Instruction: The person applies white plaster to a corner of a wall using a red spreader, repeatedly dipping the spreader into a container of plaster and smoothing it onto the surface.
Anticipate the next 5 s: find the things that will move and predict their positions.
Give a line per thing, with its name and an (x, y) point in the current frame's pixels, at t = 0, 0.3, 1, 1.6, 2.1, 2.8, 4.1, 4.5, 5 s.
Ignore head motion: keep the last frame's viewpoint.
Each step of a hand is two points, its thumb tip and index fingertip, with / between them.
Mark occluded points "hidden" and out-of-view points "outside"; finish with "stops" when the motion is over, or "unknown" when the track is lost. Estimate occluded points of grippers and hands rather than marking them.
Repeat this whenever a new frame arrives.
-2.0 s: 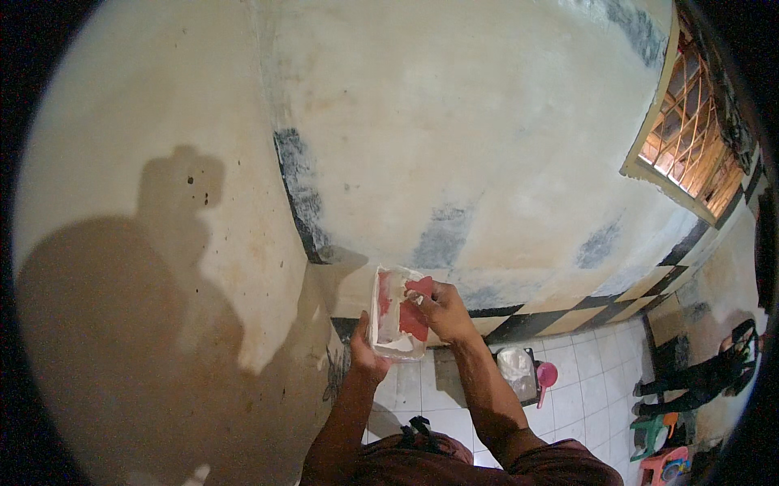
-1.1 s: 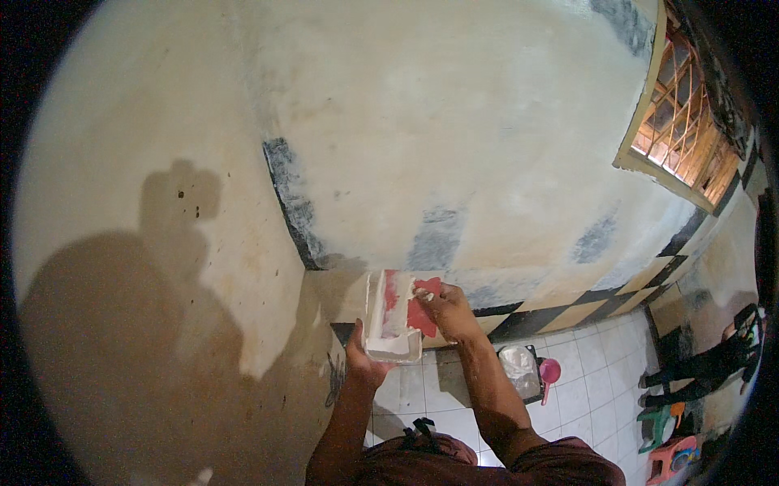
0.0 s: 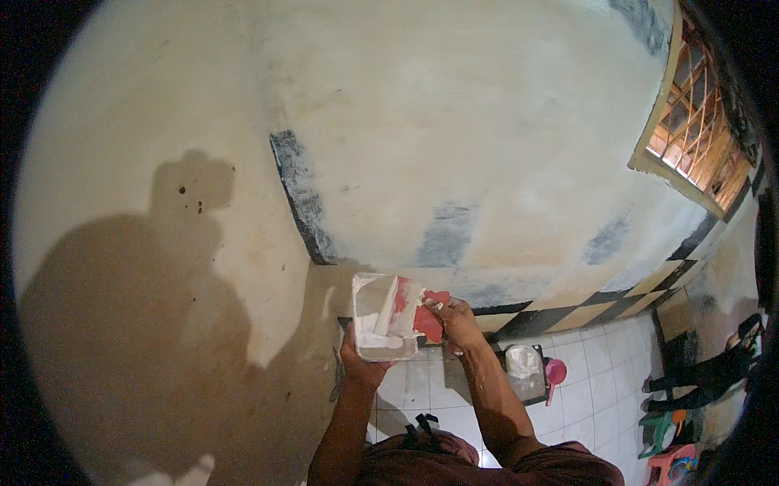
white rectangular plaster container: (383, 317) (329, 324) (315, 319) (289, 339) (292, 338) (269, 365) (229, 382) (228, 388) (225, 397)
red plaster spreader: (411, 311) (364, 308) (353, 292) (341, 283) (350, 269) (328, 265) (235, 244) (250, 267) (256, 282)
left hand: (349, 323)/(379, 310) (299, 336)/(321, 315) (283, 326)/(307, 310) (265, 350)/(280, 333) (263, 349)/(280, 332) (246, 375)/(263, 357) (205, 391)/(221, 374) (204, 396)/(221, 377) (200, 404)/(217, 385)
right hand: (430, 297)/(422, 300) (381, 306)/(377, 307) (367, 296)/(366, 297) (346, 285)/(344, 284) (359, 272)/(355, 274) (335, 270)/(333, 273) (247, 243)/(237, 246) (264, 251)/(256, 255) (256, 306)/(259, 305)

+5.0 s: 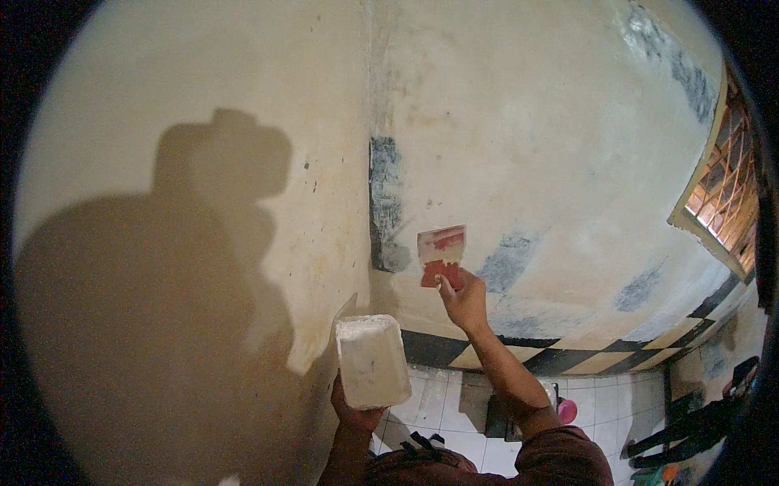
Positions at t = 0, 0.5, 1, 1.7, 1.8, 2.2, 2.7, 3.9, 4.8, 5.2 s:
white rectangular plaster container: (372, 362) (365, 367) (379, 340) (402, 321) (407, 322) (428, 321) (423, 338) (439, 333) (439, 364) (447, 360)
red plaster spreader: (442, 255) (392, 244) (446, 238) (479, 225) (444, 230) (496, 243) (419, 246) (481, 271) (513, 218) (499, 277)
left hand: (339, 370)/(364, 350) (333, 375)/(356, 356) (346, 352)/(370, 331) (373, 332)/(392, 315) (377, 334)/(396, 317) (399, 332)/(419, 315) (392, 346)/(409, 330) (410, 342)/(430, 327) (402, 376)/(426, 360) (411, 374)/(434, 358)
right hand: (439, 275)/(438, 276) (407, 274)/(390, 265) (464, 275)/(440, 253) (492, 257)/(472, 239) (459, 261)/(440, 246) (505, 266)/(488, 248) (430, 278)/(419, 266) (489, 269)/(482, 269) (527, 211)/(516, 213) (511, 277)/(503, 284)

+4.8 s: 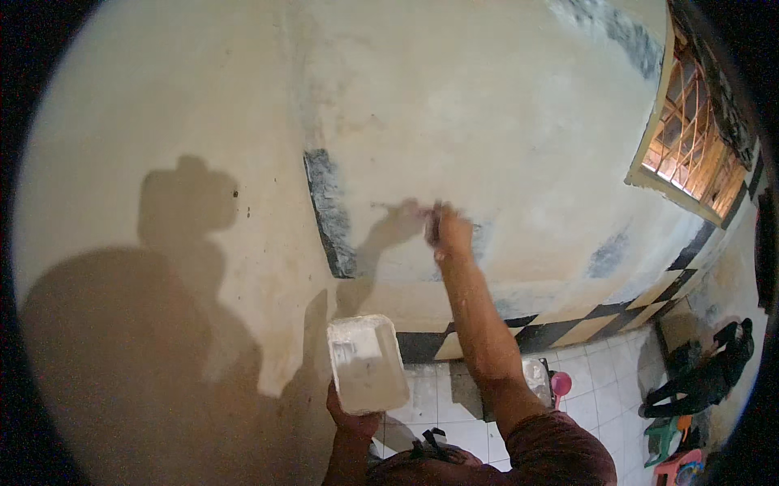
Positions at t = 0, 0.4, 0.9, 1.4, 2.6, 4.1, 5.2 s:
white rectangular plaster container: (368, 364) (374, 360) (383, 353) (390, 343) (333, 350) (328, 344) (348, 317)
red plaster spreader: (428, 211) (425, 272) (462, 183) (435, 288) (362, 135) (360, 260) (382, 280)
left hand: (333, 379)/(354, 362) (340, 376)/(360, 359) (350, 365)/(372, 349) (355, 358)/(377, 342) (305, 364)/(325, 344) (299, 357)/(316, 340) (318, 328)/(337, 312)
right hand: (441, 202)/(431, 206) (437, 271)/(430, 279) (478, 181)/(468, 185) (431, 284)/(426, 289) (387, 134)/(373, 141) (370, 254)/(360, 257) (390, 267)/(381, 272)

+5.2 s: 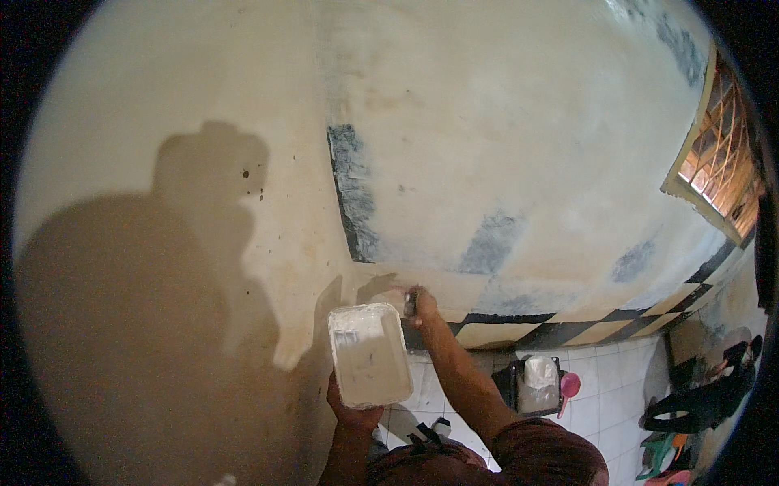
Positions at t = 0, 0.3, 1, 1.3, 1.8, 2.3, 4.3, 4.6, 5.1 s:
white rectangular plaster container: (370, 355) (378, 358) (346, 382) (323, 387) (342, 363) (392, 352) (474, 398) (445, 398) (414, 401)
red plaster spreader: (405, 295) (452, 222) (364, 295) (354, 286) (434, 280) (400, 252) (470, 247) (602, 259) (527, 192)
left hand: (333, 369)/(356, 348) (344, 372)/(366, 351) (311, 395)/(331, 374) (290, 401)/(309, 380) (312, 378)/(329, 358) (359, 365)/(378, 346) (438, 414)/(460, 386) (406, 417)/(427, 392) (405, 412)/(411, 389)
right hand: (415, 280)/(405, 286) (465, 233)/(451, 241) (376, 316)/(370, 303) (369, 324)/(363, 316) (437, 300)/(425, 293) (417, 282)/(404, 272) (489, 275)/(473, 259) (590, 288)/(583, 271) (513, 233)/(509, 224)

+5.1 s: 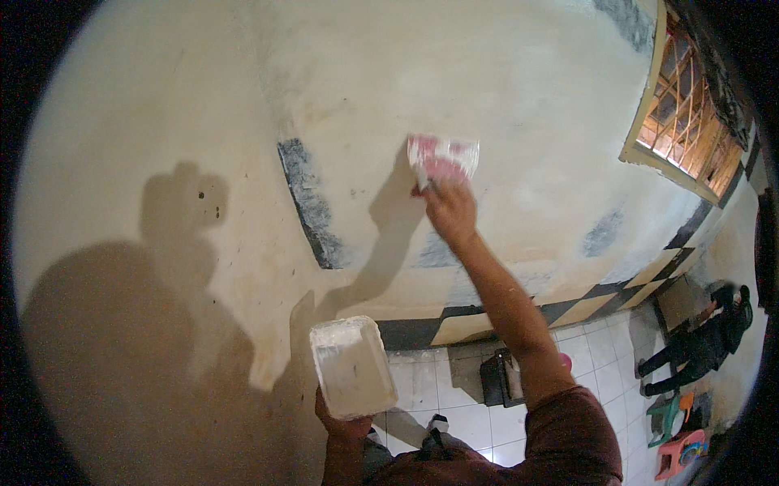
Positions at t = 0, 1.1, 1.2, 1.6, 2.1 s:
white rectangular plaster container: (353, 368) (351, 394) (354, 393) (369, 409) (419, 411)
red plaster spreader: (442, 164) (376, 277) (377, 222) (398, 319) (517, 318)
left hand: (344, 379)/(351, 358) (324, 405)/(340, 385) (326, 407)/(342, 388) (345, 421)/(359, 402) (398, 434)/(411, 410)
right hand: (434, 204)/(427, 195) (373, 304)/(366, 295) (365, 262)/(356, 254) (389, 328)/(385, 318) (534, 327)/(535, 317)

